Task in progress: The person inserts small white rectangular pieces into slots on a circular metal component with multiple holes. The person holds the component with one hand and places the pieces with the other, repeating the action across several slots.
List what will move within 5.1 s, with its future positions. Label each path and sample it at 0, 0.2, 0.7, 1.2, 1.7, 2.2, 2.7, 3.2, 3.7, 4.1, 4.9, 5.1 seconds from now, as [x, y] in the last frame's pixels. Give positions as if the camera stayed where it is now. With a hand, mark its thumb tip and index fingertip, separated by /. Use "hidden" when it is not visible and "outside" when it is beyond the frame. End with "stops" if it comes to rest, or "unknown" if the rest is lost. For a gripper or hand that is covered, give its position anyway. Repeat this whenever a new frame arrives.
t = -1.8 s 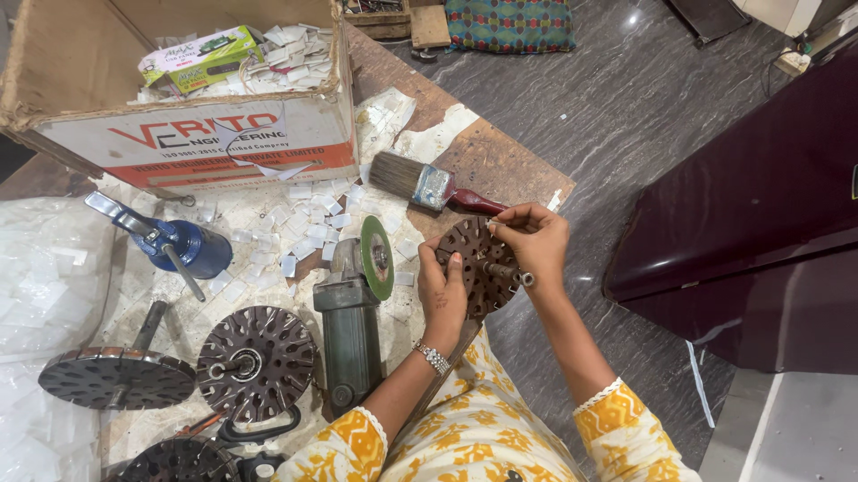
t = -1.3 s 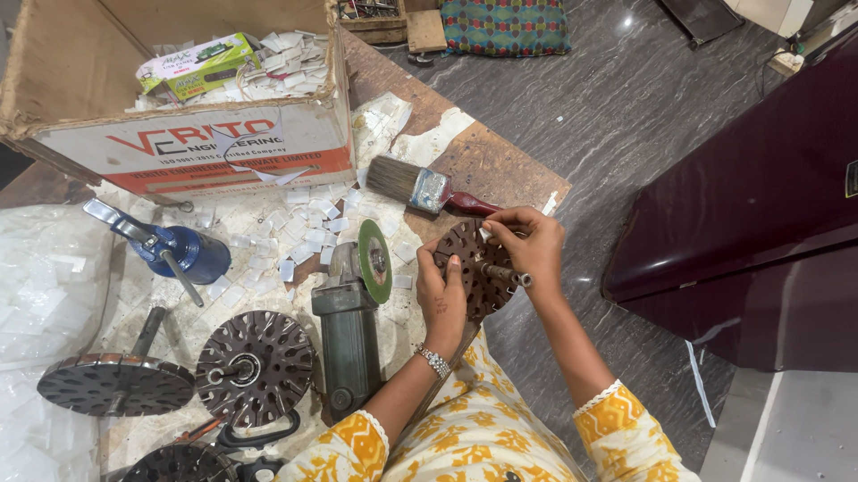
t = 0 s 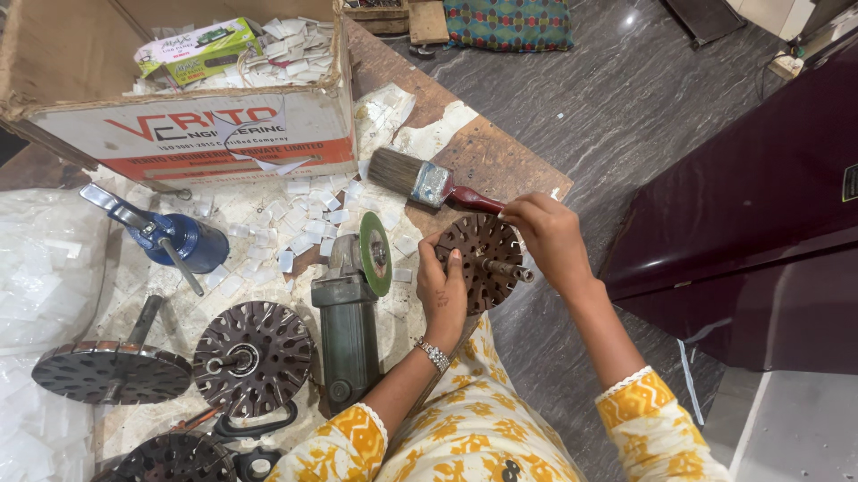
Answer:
small white rectangular piece: hidden hidden hidden hidden hidden [476, 213] [486, 221] [493, 221] [492, 222] stops
right hand: [509, 218]/[507, 210] [505, 222]/[494, 211] [509, 227]/[488, 214] [504, 219]/[483, 214] [500, 221]/[498, 220] [483, 223]/[478, 210] [488, 219]/[493, 210] [494, 230]/[503, 227] [494, 228]/[502, 226] [494, 227]/[498, 214] [491, 219]/[496, 214] [490, 220]/[495, 218]

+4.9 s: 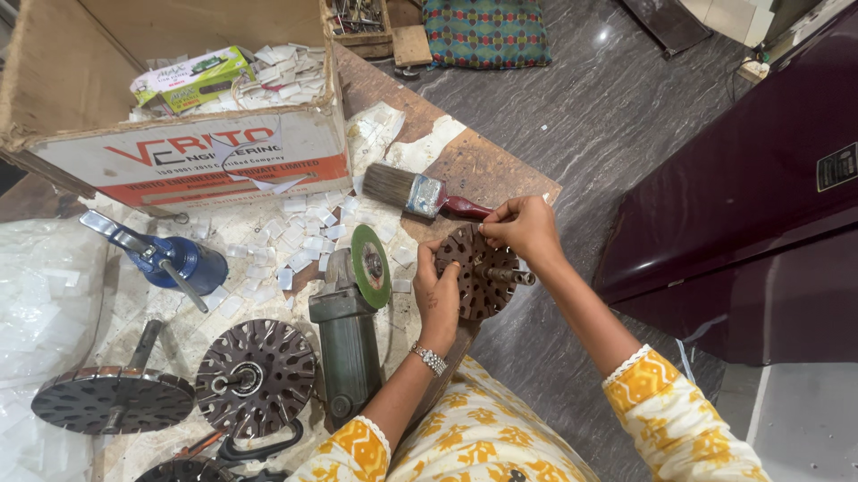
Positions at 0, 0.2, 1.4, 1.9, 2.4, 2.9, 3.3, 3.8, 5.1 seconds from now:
slotted metal rotor disc with shaft: [476, 272] [477, 272] [478, 272] [479, 274] [478, 275] [475, 278] [471, 260] [475, 267] [494, 273]
small white rectangular piece: [480, 229] [480, 230] [478, 232] [482, 231] [480, 231] [476, 236] [472, 247] [480, 256] [502, 266]
left hand: [454, 264]/[445, 249] [454, 266]/[445, 250] [456, 266]/[446, 247] [457, 266]/[447, 249] [453, 268]/[445, 248] [450, 264]/[442, 249] [472, 253]/[458, 231] [478, 257]/[465, 240] [505, 272]/[484, 250]
right hand: [484, 228]/[489, 224] [484, 230]/[488, 228] [482, 232]/[489, 215] [489, 231]/[492, 224] [493, 225]/[497, 215] [490, 244]/[484, 232] [484, 253]/[483, 222] [485, 262]/[485, 236] [495, 223]/[491, 221]

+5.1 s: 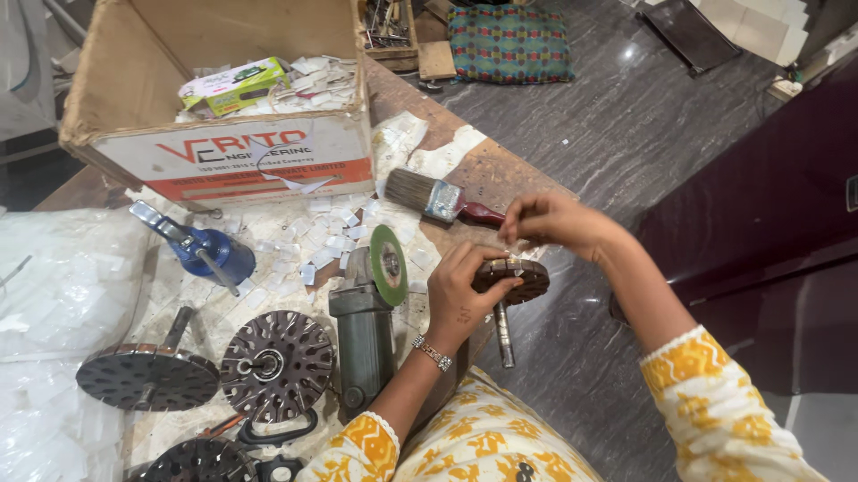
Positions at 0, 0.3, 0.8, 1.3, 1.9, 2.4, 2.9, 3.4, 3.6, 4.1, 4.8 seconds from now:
slotted metal rotor disc with shaft: [509, 280] [511, 273] [523, 291] [488, 270] [470, 278] [465, 275] [468, 276] [472, 277] [475, 278] [480, 279] [488, 275]
small white rectangular piece: [517, 273] [511, 269] [501, 263] [491, 257] [461, 252] [457, 251] [459, 256] [462, 261] [468, 264] [477, 271] [483, 276]
small white rectangular piece: hidden hidden hidden [526, 201] [509, 260] [496, 259] [500, 256] [485, 251] [489, 253] hidden hidden
left hand: [520, 280]/[500, 257] [521, 274]/[498, 261] [538, 298]/[513, 286] [494, 265]/[471, 258] [463, 269]/[445, 266] [470, 263]/[444, 242] [472, 265]/[459, 233] [472, 267]/[461, 239] [476, 271]/[467, 244] [482, 276]/[474, 249] [488, 281]/[484, 250]
right hand: [512, 232]/[508, 230] [443, 222]/[427, 214] [423, 245]/[415, 228] [533, 202]/[524, 188] [506, 276]/[510, 249] [493, 279]/[495, 245] [500, 268]/[502, 245] [490, 254]/[494, 244] [494, 254]/[497, 249] [496, 261]/[500, 254] [490, 277]/[485, 239]

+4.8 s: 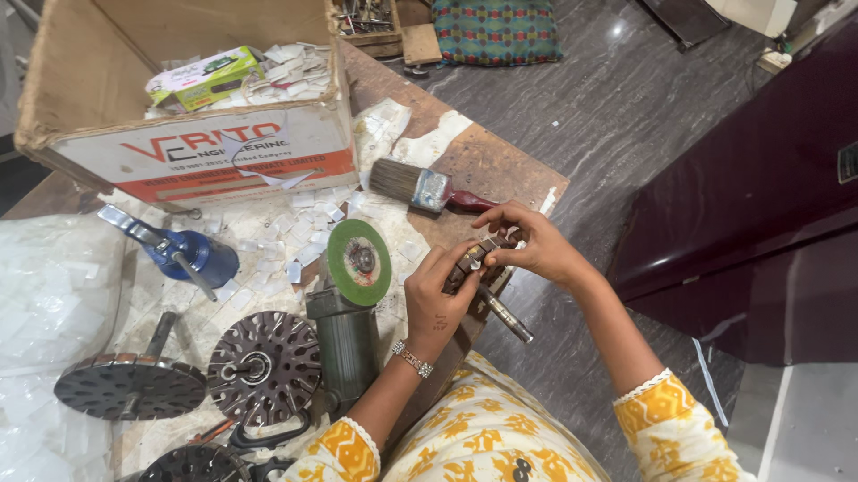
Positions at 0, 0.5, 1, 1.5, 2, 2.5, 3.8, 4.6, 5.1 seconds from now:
slotted metal rotor disc with shaft: [480, 264] [502, 284] [494, 279] [466, 271] [465, 264] [461, 266] [454, 264] [445, 265] [444, 264]
small white rectangular piece: [475, 265] [466, 262] [458, 260] [450, 257] [450, 258] [444, 257] [434, 253] [424, 251] [421, 266]
small white rectangular piece: hidden hidden hidden [471, 242] [471, 246] [464, 244] [452, 236] [440, 234] [437, 243]
small white rectangular piece: hidden hidden hidden [504, 215] [496, 244] [484, 238] [469, 232] [460, 234] [483, 236]
left hand: [480, 270]/[475, 239] [508, 292]/[512, 261] [501, 284]/[501, 257] [471, 258]/[448, 241] [471, 259]/[461, 231] [465, 256]/[452, 228] [453, 251]/[439, 224] [443, 249]/[428, 224] [443, 252]/[423, 237]
right hand: [482, 266]/[476, 227] [432, 250]/[406, 240] [425, 236]/[421, 223] [505, 230]/[502, 200] [496, 251]/[501, 230] [493, 244]/[495, 234] [470, 239]/[474, 238] [462, 248]/[461, 222] [486, 244]/[487, 231]

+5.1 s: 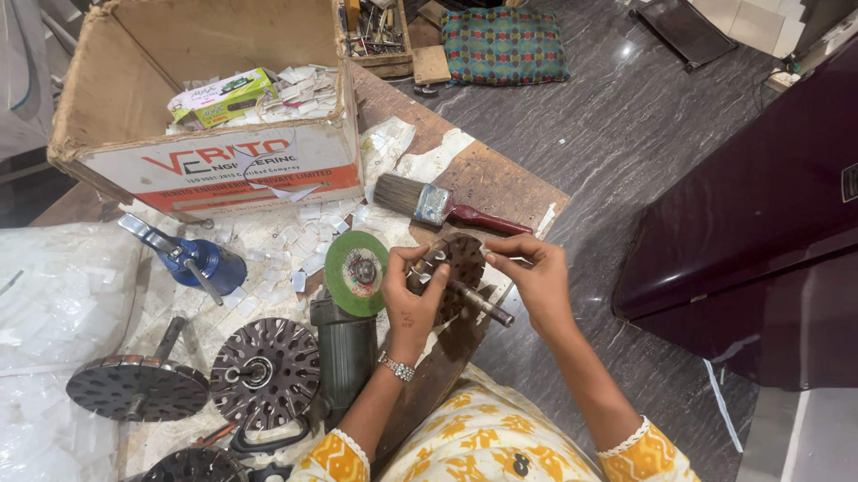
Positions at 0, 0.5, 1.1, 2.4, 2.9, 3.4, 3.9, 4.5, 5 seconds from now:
slotted metal rotor disc with shaft: [446, 277] [446, 277] [455, 280] [468, 280] [466, 279] [466, 279] [467, 277] [495, 294] [497, 296]
small white rectangular piece: [485, 250] [463, 252] [468, 253] hidden hidden hidden hidden hidden hidden
left hand: [445, 265]/[426, 250] [453, 265]/[444, 246] [460, 266]/[451, 243] [475, 282]/[466, 251] [471, 278]/[463, 248] [474, 280]/[466, 248] [478, 282]/[470, 249] [507, 307]/[502, 274] [514, 308]/[511, 271]
right hand: [489, 258]/[490, 246] [472, 258]/[470, 246] [469, 250]/[483, 235] [479, 272]/[483, 243] [488, 269]/[486, 250] [484, 270]/[473, 238] [491, 275]/[482, 247] [397, 222]/[380, 210] [396, 229]/[391, 220]

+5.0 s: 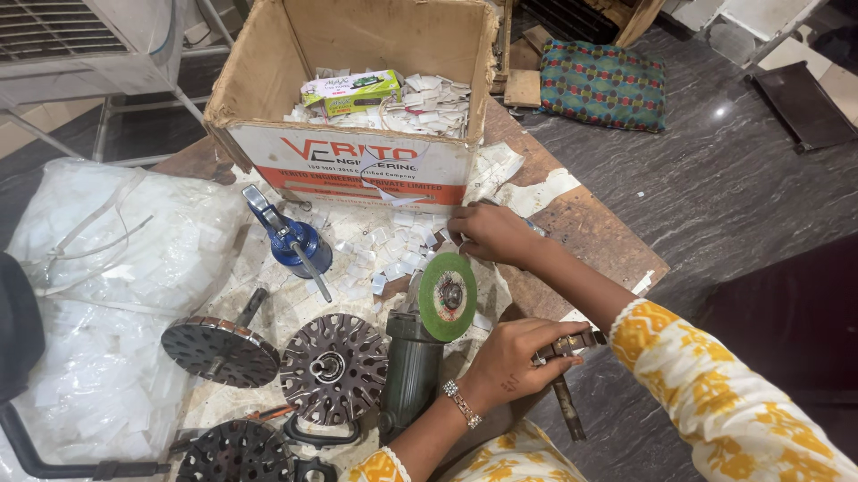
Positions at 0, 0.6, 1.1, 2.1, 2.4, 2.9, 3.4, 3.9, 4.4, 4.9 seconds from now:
slotted metal rotor disc with shaft: [563, 348] [541, 331] [534, 322] [533, 324] [533, 320] [535, 323] [527, 321] [523, 317] [530, 321] [546, 316]
small white rectangular piece: hidden [602, 296] [574, 291] [571, 298] [567, 295] [569, 300] [566, 296] [580, 316] [556, 303] hidden
left hand: [578, 366]/[585, 327] [548, 337]/[550, 305] [539, 321]/[535, 298] [540, 323]/[537, 300] [538, 320]/[533, 297] [538, 324]/[535, 300] [536, 322]/[532, 298] [541, 299]/[539, 263] [535, 309]/[538, 281] [551, 309]/[557, 276]
right hand: [466, 249]/[464, 239] [607, 299]/[609, 287] [584, 287]/[584, 276] [570, 313]/[578, 286] [566, 316]/[569, 296] [572, 306]/[569, 304] [567, 318]/[570, 302] [582, 325]/[588, 316] [563, 311]/[565, 304] [572, 300]/[602, 286]

